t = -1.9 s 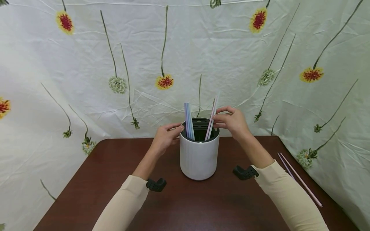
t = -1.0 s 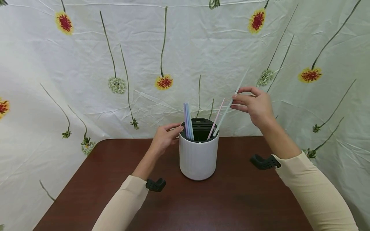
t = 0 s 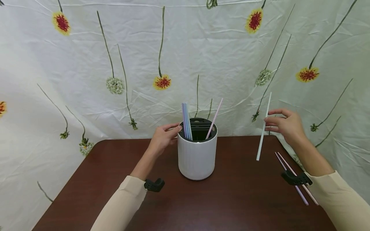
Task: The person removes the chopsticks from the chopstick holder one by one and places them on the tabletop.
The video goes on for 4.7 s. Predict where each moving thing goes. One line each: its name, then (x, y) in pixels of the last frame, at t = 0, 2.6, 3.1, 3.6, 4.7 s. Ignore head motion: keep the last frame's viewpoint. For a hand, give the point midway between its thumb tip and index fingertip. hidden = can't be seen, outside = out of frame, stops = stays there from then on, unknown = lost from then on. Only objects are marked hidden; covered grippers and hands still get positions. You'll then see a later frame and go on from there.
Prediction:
pale green chopstick: (264, 126) (278, 171) (275, 167) (271, 163) (271, 163)
right hand: (258, 115) (274, 163) unknown

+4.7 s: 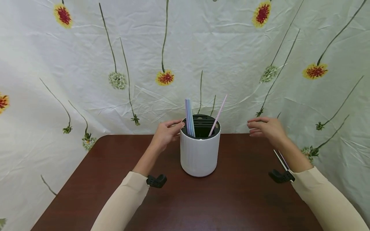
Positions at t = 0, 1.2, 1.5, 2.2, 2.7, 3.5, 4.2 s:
pink chopstick: (217, 116) (217, 116) (217, 116) (218, 115) (217, 114) (234, 96) (260, 115)
right hand: (240, 122) (213, 113) (211, 115) (210, 119) (209, 114) (230, 89) (255, 103)

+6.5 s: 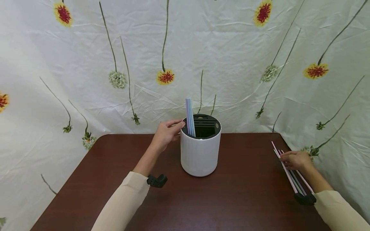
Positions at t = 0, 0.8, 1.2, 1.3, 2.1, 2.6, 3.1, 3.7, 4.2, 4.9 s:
pink chopstick: (284, 166) (285, 171) (287, 171) (286, 172) (287, 173) stops
right hand: (272, 157) (273, 159) (274, 160) (274, 161) (275, 162) (274, 159) (255, 133) (215, 114) (193, 117) (185, 121)

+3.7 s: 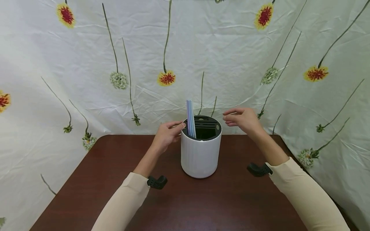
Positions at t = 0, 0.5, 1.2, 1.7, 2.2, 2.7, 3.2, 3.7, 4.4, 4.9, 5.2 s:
pale green chopstick: (194, 119) (194, 119) (194, 119) (193, 119) (194, 119) (196, 116) (204, 110) (224, 92) (257, 103) (274, 124) (280, 136)
right hand: (216, 116) (194, 118) (186, 122) (185, 123) (186, 121) (189, 115) (199, 99) (219, 82) (252, 92) (266, 111) (271, 123)

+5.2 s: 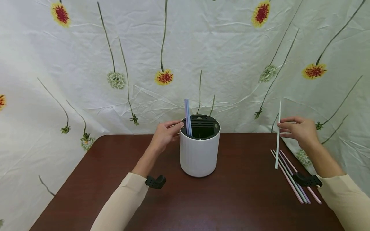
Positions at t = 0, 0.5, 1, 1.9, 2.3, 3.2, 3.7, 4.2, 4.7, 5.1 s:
pale green chopstick: (279, 134) (283, 154) (282, 165) (281, 169) (282, 171) (283, 172) (282, 176) stops
right hand: (269, 121) (271, 140) (271, 152) (270, 157) (269, 158) (269, 160) (270, 157) (252, 136) (223, 117) (200, 116)

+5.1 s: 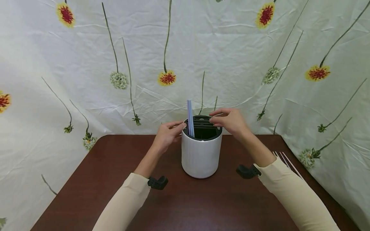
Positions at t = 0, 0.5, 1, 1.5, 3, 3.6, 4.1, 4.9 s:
light blue chopstick: (193, 119) (193, 119) (192, 119) (193, 119) (217, 96) (245, 105) (256, 120) (271, 149)
right hand: (202, 117) (187, 121) (185, 123) (185, 123) (212, 89) (241, 91) (250, 110) (263, 137)

